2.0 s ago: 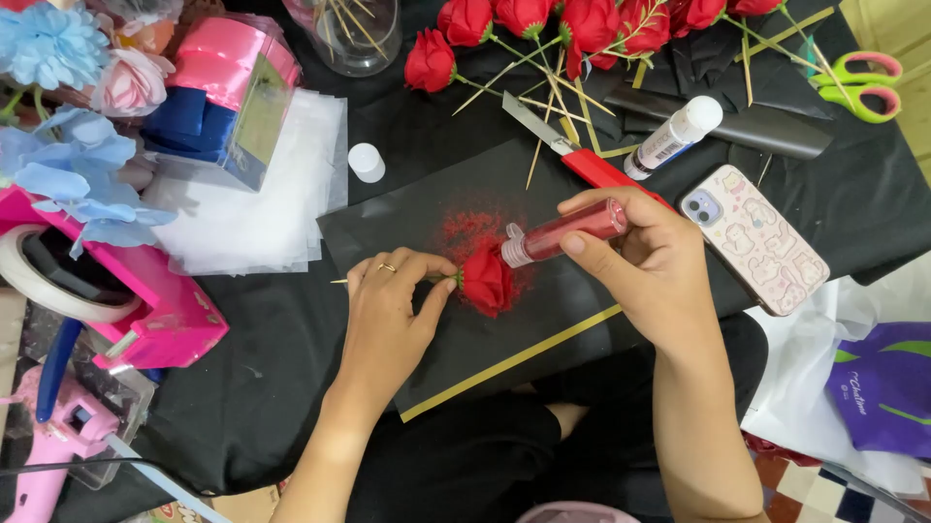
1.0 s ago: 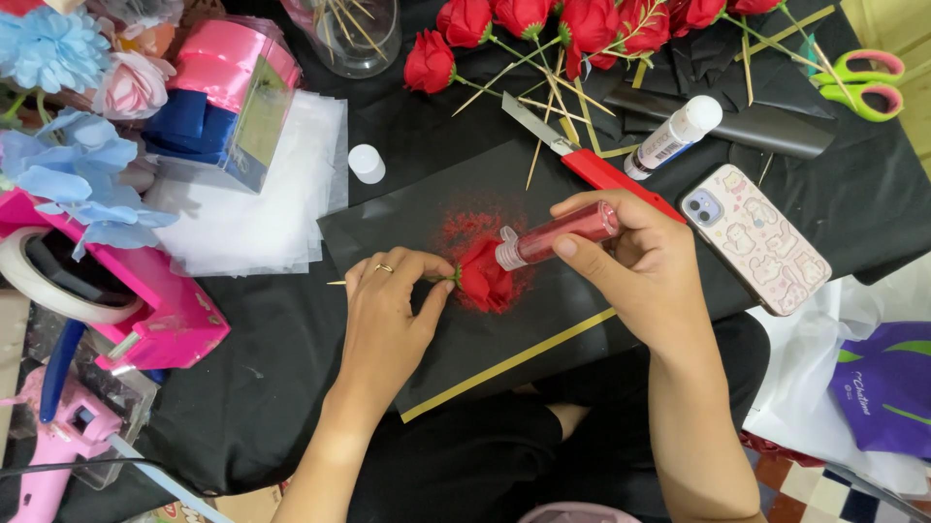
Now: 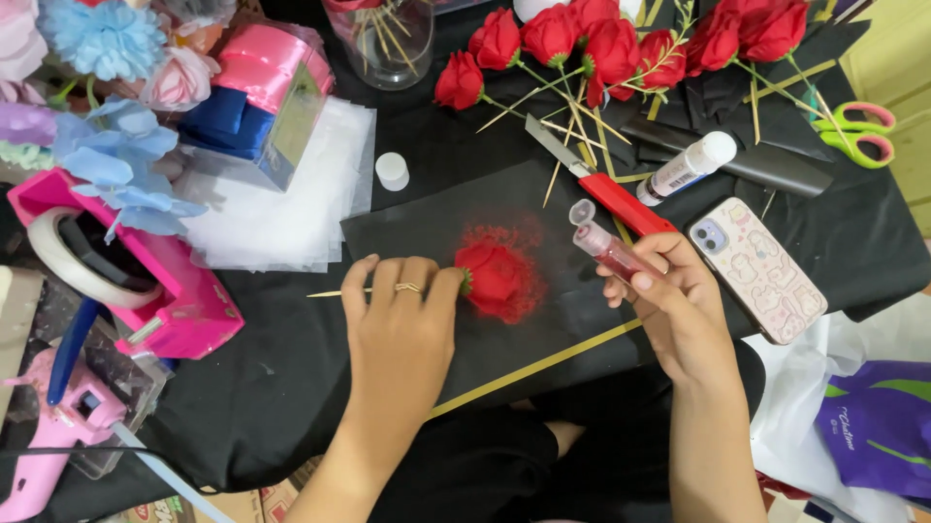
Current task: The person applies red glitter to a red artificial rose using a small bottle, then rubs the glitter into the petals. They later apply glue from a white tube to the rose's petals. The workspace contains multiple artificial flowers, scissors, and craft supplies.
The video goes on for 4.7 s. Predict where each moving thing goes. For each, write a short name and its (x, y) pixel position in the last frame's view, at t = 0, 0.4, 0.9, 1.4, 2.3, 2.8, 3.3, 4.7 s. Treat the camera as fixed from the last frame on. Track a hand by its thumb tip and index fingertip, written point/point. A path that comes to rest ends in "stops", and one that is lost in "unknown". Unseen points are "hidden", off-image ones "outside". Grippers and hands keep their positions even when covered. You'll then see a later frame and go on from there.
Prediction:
small red glitter bottle: (614, 254) (603, 273) (607, 264) (592, 259) (598, 270) (610, 205) (483, 132) (465, 133)
left hand: (442, 279)/(455, 281) (445, 281)/(460, 286) (441, 284)/(457, 288) (439, 285)/(455, 289) (445, 287)/(459, 293) (445, 286)/(459, 291) (450, 284)/(463, 288) (428, 274)/(454, 245)
right hand: (634, 277)/(634, 254) (617, 298)/(624, 268) (597, 297)/(629, 213) (582, 299)/(614, 204) (579, 300)/(617, 251) (571, 233)/(652, 179) (474, 156)/(475, 127) (466, 276)/(471, 272)

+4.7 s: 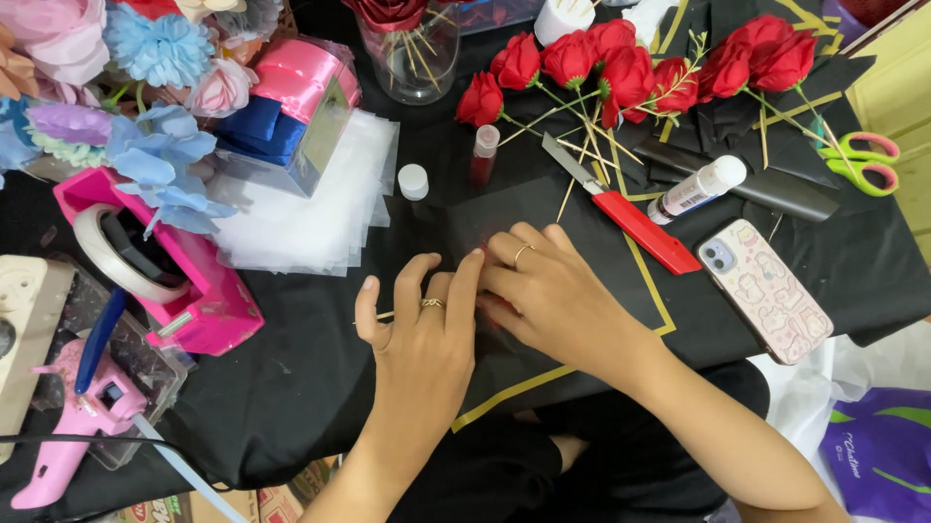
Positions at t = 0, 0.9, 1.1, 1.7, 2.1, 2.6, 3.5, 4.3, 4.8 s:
red artificial rose on a wooden stick: (498, 302) (536, 280) (533, 280) (551, 277) (542, 279) (529, 275) (522, 275) (531, 282) (535, 276)
black wrapping sheet with gold border: (516, 304) (519, 291) stops
left hand: (446, 286)/(472, 258) (510, 306)/(505, 248) (514, 304)/(513, 265) (512, 306)/(512, 282) (509, 306)/(505, 300) (504, 305)/(500, 302) (499, 304)/(499, 259) stops
right hand: (480, 289)/(486, 285) (556, 278)/(552, 283) (551, 281)/(548, 277) (576, 276)/(567, 279) (564, 274)/(560, 285) (552, 265)/(558, 285) (542, 283)/(537, 277) (552, 310)/(551, 307) (561, 305)/(561, 298)

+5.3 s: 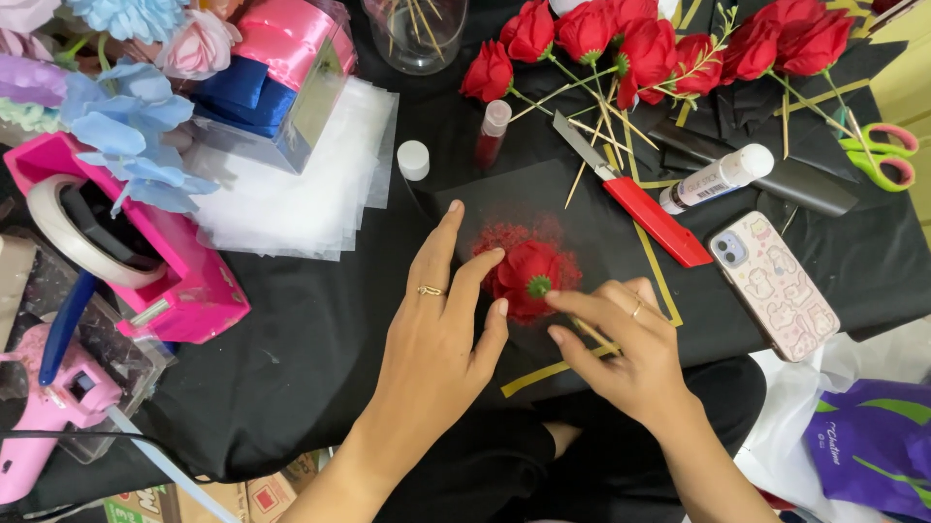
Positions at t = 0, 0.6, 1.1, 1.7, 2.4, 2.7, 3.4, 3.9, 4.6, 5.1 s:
red artificial rose on a wooden stick: (531, 275) (540, 282) (550, 285) (547, 287) (559, 274) (573, 273) (631, 286) (610, 280) (550, 273) (543, 274)
right hand: (551, 325)/(552, 299) (632, 351)/(616, 337) (633, 368)/(609, 346) (610, 347)/(591, 331) (626, 317)/(611, 302) (638, 316)/(628, 311) (668, 317)/(651, 317) (649, 310)/(640, 308) (624, 295)/(596, 290) (619, 298)/(588, 291)

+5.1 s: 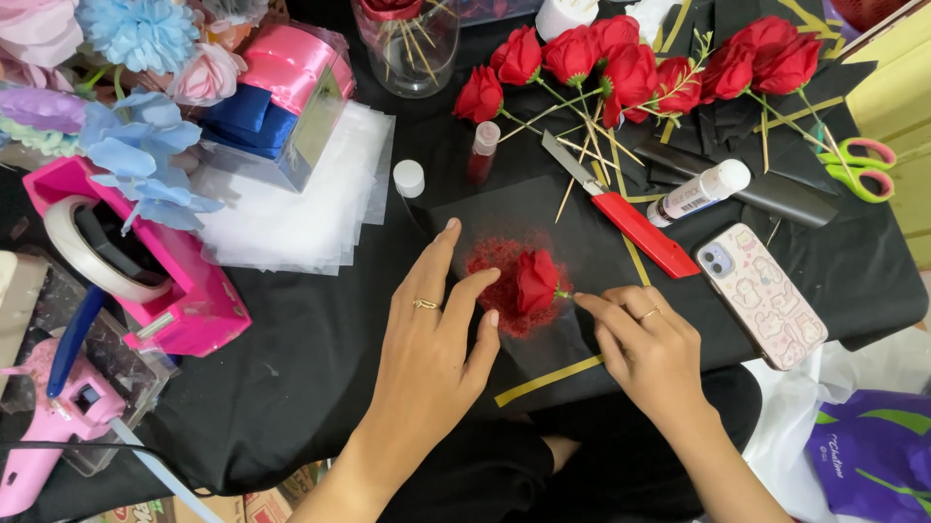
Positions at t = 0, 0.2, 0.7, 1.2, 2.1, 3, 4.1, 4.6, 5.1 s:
red artificial rose on a wooden stick: (538, 285) (541, 283) (520, 277) (518, 270) (573, 259) (560, 274) (559, 279) (563, 276) (567, 275)
right hand: (612, 307)/(581, 300) (610, 305)/(580, 299) (594, 296)/(562, 288) (589, 295)/(561, 286) (641, 314)/(703, 259) (627, 314)/(608, 303) (625, 318)/(604, 306) (629, 317)/(607, 306) (632, 318)/(614, 303)

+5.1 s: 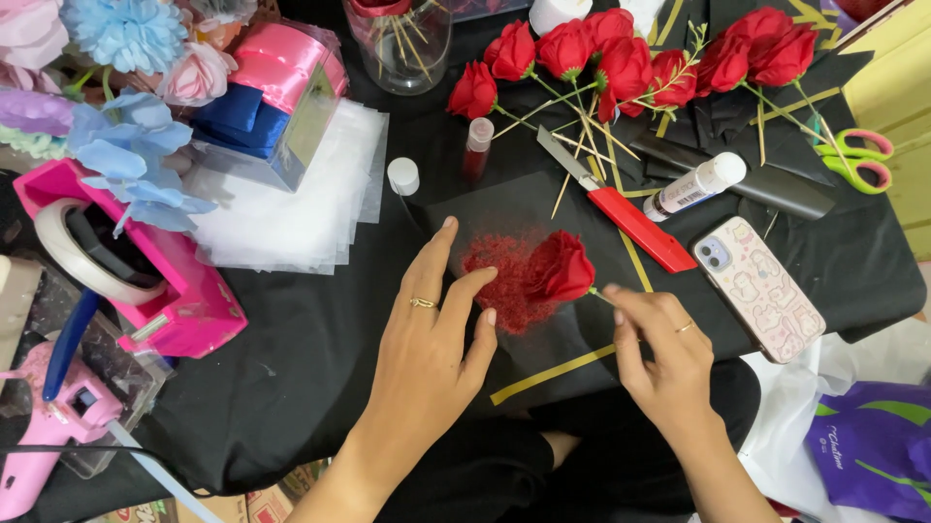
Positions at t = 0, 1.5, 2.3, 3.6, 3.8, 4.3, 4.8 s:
right hand: (627, 311)/(608, 296) (625, 310)/(616, 293) (625, 308)/(614, 303) (622, 310)/(620, 281) (620, 310)/(613, 285) (612, 312)/(604, 288) (614, 311)/(599, 295)

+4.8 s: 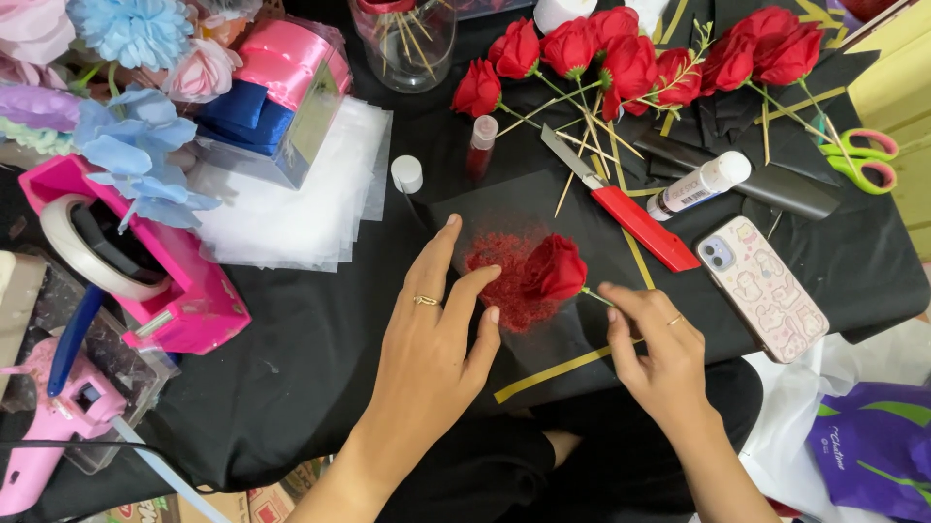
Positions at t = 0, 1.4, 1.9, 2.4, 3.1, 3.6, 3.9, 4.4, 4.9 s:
right hand: (617, 308)/(602, 293) (611, 311)/(598, 303) (617, 312)/(618, 274) (622, 308)/(604, 295) (624, 311)/(634, 271) (623, 311)/(640, 270) (621, 312)/(624, 276) (618, 312)/(626, 274) (624, 310)/(596, 293)

